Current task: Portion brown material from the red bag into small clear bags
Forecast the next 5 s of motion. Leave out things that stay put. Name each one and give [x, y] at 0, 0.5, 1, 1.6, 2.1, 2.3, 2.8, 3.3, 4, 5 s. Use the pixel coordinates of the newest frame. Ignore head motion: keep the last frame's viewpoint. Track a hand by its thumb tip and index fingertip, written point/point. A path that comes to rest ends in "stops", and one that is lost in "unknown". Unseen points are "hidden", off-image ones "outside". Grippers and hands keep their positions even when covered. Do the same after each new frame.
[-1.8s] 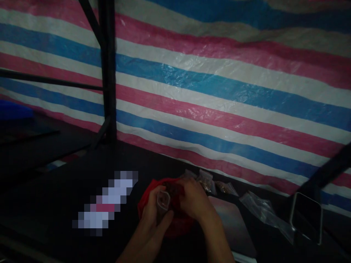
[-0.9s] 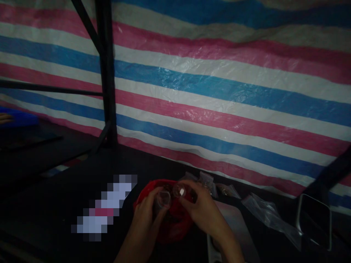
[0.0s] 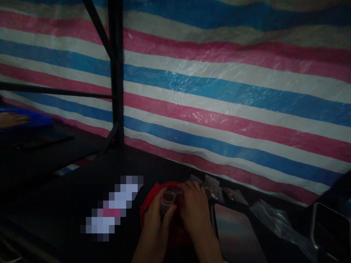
small clear zip bag: [167, 202] [151, 199] [169, 204] [169, 203] [169, 201] [187, 208] [244, 234] [246, 233] [247, 233] [179, 216]
small clear plastic scoop cup: [177, 194] [172, 198] [182, 193] [178, 193] [181, 201] [179, 199] [174, 195] stops
left hand: [173, 201]/[167, 190] [158, 196]/[155, 187] [170, 207]/[168, 192] [171, 205]/[168, 189] [168, 202]/[160, 183] [182, 211]/[179, 186] [201, 232]/[204, 211] [204, 236]/[211, 224] [190, 227]/[196, 217] [181, 239]/[177, 214]
right hand: [186, 197]/[176, 190] [178, 204]/[170, 192] [188, 198]/[178, 183] [187, 198]/[176, 183] [171, 208]/[169, 197] [196, 204]/[190, 203] [252, 216]/[244, 212] [271, 215]/[259, 212] [255, 217]/[246, 216] [179, 200]/[178, 185]

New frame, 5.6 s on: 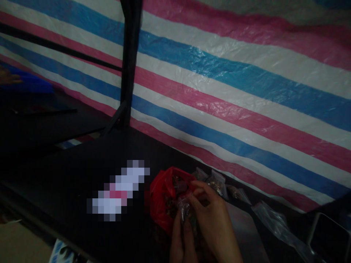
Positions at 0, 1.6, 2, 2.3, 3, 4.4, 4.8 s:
small clear zip bag: [185, 212] [297, 245] [265, 227] [248, 218] [235, 206] [240, 205] [235, 207]
right hand: [188, 194]/[187, 184] [286, 225]/[271, 219] [262, 208]/[256, 199] [245, 202]/[241, 198] [237, 194]/[232, 183] [231, 195]/[234, 180] [223, 197]/[225, 181]

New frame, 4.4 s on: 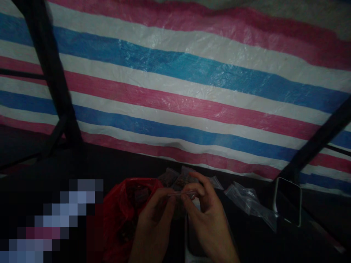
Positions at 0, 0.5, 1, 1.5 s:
small clear zip bag: [180, 203] [174, 208] [154, 201] [136, 201]
left hand: [178, 196]/[178, 197] [171, 197]/[170, 203] [148, 188]/[150, 194] [116, 200]/[125, 180]
right hand: [182, 192]/[188, 174] [173, 197]/[178, 178] [152, 199]/[163, 173] [141, 201]/[140, 180]

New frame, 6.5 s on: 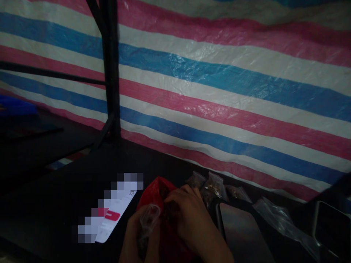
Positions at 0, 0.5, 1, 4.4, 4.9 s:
small clear zip bag: hidden hidden [154, 214] [262, 236] [239, 227]
small clear plastic scoop cup: [171, 210] [174, 215] [186, 208] [182, 217] [182, 217]
right hand: [181, 215]/[162, 208] [188, 216]/[173, 209] [191, 216]/[182, 203] [273, 201]/[258, 193] [253, 213]/[246, 211]

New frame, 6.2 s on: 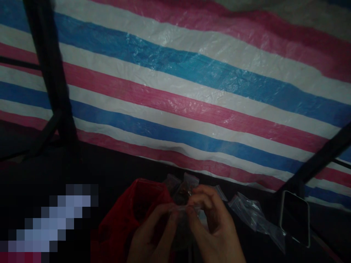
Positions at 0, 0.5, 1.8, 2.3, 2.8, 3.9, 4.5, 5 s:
small clear zip bag: [183, 222] [219, 200] stops
small clear plastic scoop cup: [142, 237] [142, 237] [142, 237] [142, 237] [142, 237] [157, 217] [151, 225] [158, 209]
small clear zip bag: hidden hidden outside outside hidden [108, 231] [105, 226] [110, 220]
left hand: [176, 212]/[181, 212] [176, 223]/[179, 201] outside/[219, 247] unknown
right hand: [186, 204]/[189, 193] [227, 180]/[227, 176] outside unknown

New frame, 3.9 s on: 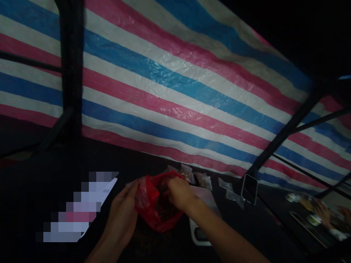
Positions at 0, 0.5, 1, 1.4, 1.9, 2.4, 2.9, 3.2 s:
small clear plastic scoop cup: [165, 192] [163, 196] [173, 180] [165, 185] [168, 199] [166, 203] [157, 194] [156, 196]
small clear zip bag: [140, 195] [138, 193] [146, 185] [155, 193] [133, 191] [133, 194] [134, 198] [129, 196]
left hand: [140, 183]/[144, 179] [138, 180]/[142, 177] [153, 183]/[143, 174] [163, 193]/[154, 181] [148, 184]/[137, 175] unknown
right hand: [162, 194]/[162, 185] [162, 202]/[152, 195] [173, 186]/[168, 178] [175, 189]/[159, 178] [178, 200]/[161, 192] [176, 206]/[162, 196] [164, 200]/[155, 190] [160, 201]/[151, 193]

